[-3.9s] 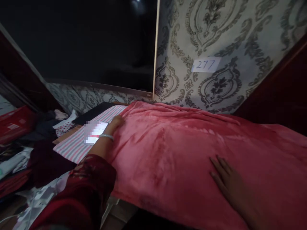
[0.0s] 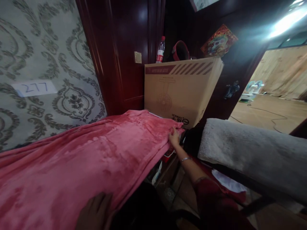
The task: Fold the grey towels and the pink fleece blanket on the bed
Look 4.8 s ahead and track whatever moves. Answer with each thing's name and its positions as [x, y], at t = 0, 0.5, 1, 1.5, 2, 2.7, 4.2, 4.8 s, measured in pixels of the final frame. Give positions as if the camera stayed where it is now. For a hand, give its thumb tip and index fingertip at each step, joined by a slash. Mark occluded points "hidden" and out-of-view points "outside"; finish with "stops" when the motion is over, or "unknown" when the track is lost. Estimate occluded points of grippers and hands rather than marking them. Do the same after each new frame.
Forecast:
pink fleece blanket: [72, 169] [79, 170] [63, 182] [66, 182] stops
right hand: [169, 133]/[173, 126] [173, 132]/[174, 127] [166, 136]/[166, 127] [121, 143]/[122, 137] [122, 144]/[123, 138] [123, 143]/[122, 139] [155, 133]/[148, 129] [138, 130]/[139, 132]

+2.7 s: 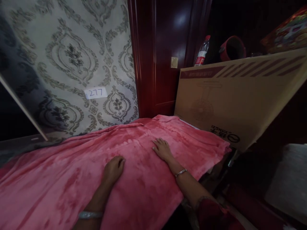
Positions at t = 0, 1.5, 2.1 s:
left hand: [123, 160]/[124, 163] [102, 159]/[104, 156] [102, 167]/[104, 162]
right hand: [153, 147]/[152, 142] [189, 143]/[180, 137] [170, 136]/[170, 138]

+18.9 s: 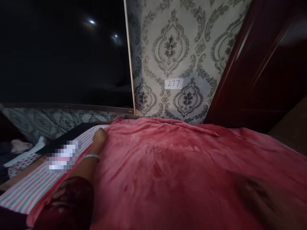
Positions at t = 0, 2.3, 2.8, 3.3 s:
right hand: [243, 181]/[235, 176] outside outside outside/[206, 226]

